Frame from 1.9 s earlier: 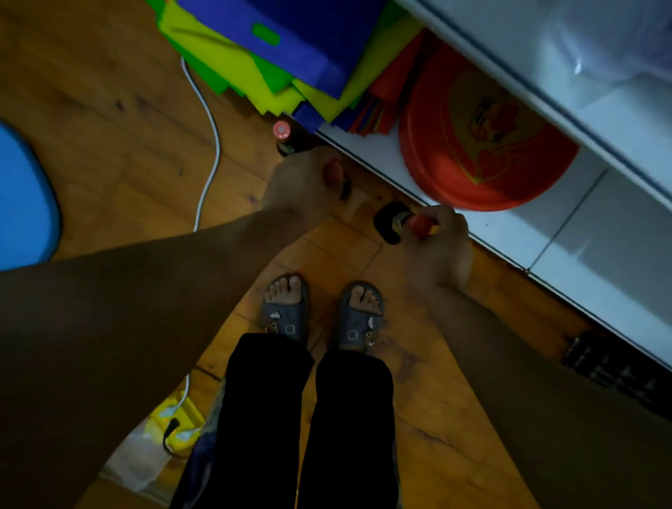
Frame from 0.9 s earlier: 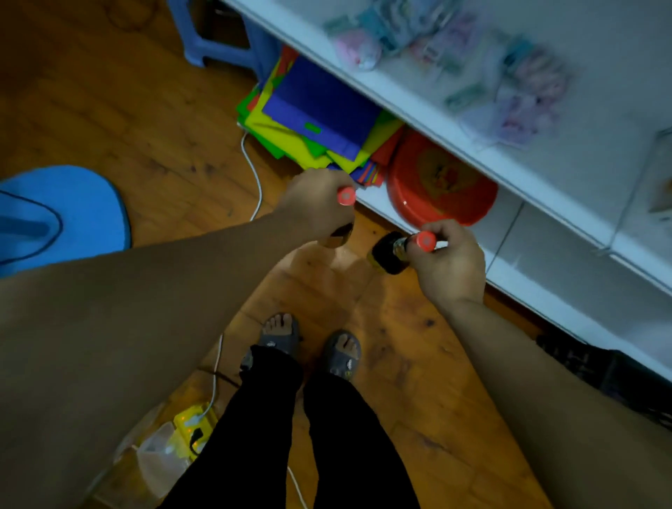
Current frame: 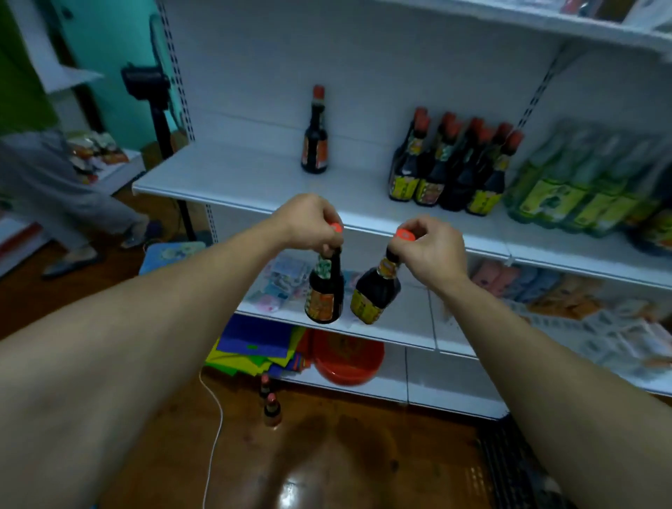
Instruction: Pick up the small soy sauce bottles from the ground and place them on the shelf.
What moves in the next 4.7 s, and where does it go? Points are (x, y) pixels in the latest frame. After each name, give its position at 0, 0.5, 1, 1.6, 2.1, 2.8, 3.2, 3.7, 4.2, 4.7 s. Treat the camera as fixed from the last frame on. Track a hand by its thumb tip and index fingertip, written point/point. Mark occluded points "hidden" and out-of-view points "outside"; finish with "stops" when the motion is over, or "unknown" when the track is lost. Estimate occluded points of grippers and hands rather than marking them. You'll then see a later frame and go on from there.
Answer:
small soy sauce bottle with orange and green checkered label: (326, 283) (365, 216) (393, 173) (381, 174) (371, 174) (359, 167) (357, 167) (357, 169) (353, 151) (343, 141)
wide soy sauce bottle with yellow label: (378, 285) (425, 232) (434, 195) (419, 194) (417, 197) (412, 188) (413, 187) (419, 186) stops
left hand: (334, 243)/(337, 240) (379, 160)/(378, 159) (402, 125)/(399, 120) (396, 139)/(391, 118) (380, 158)/(375, 146) (367, 153)/(364, 143) (367, 153)/(363, 146) (333, 144)/(325, 136) (321, 142)/(304, 124) (320, 139)/(312, 130)
right hand: (393, 241)/(395, 234) (453, 166)/(457, 163) (455, 139)/(457, 136) (424, 150)/(434, 144) (408, 180)/(424, 178) (399, 171)/(423, 173) (399, 174)/(426, 177) (348, 171)/(371, 164) (344, 154)/(357, 149) (337, 144)/(348, 140)

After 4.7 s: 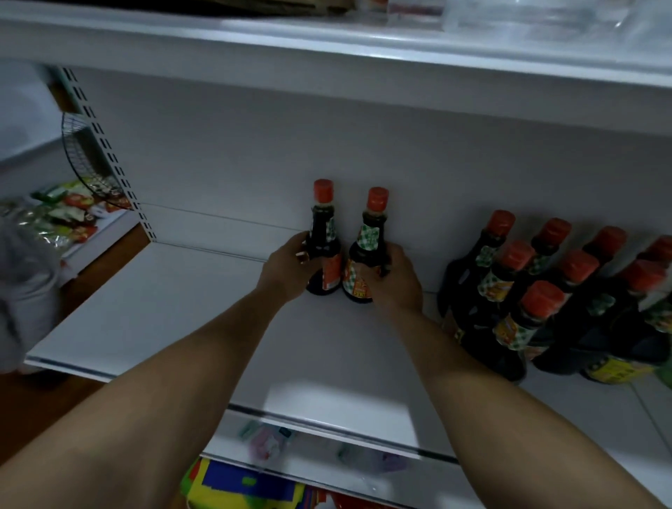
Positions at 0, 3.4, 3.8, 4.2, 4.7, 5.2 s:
small soy sauce bottle with orange and green checkered label: (366, 254) hidden hidden hidden hidden (373, 233)
small soy sauce bottle with red-orange label: (323, 247) hidden hidden hidden hidden (337, 214)
small soy sauce bottle with red label and white lettering: hidden hidden hidden hidden outside (209, 492)
right hand: (356, 264)/(374, 248) outside unknown

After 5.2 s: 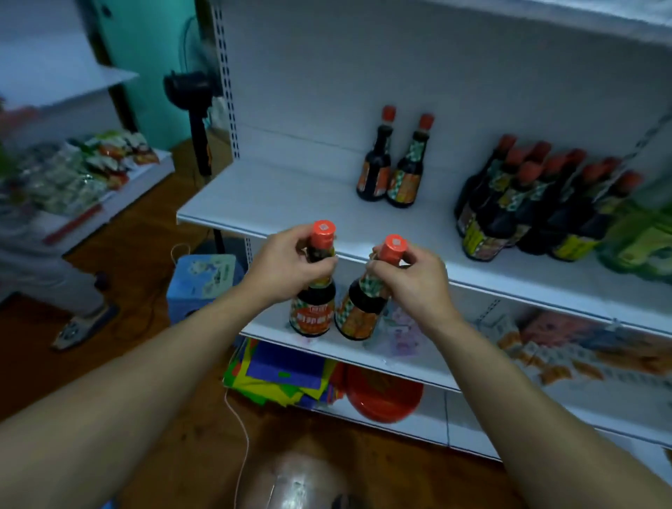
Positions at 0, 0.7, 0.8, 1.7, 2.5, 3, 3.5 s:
small soy sauce bottle with red label and white lettering: (315, 290) (380, 199) (380, 203) (376, 197) (375, 174) (379, 165) (376, 172)
small soy sauce bottle with orange and green checkered label: (368, 297) (423, 212) (420, 213) (411, 207) (407, 184) stops
left hand: (334, 261)/(332, 239) (396, 166)/(392, 148) (401, 173)/(392, 158) (386, 194)/(373, 176) (381, 176)/(374, 163) (389, 164)/(382, 154) (384, 169)/(376, 158)
right hand: (368, 264)/(372, 261) (421, 171)/(425, 173) (417, 174)/(421, 174) (406, 202)/(421, 191) (402, 181)/(414, 174) stops

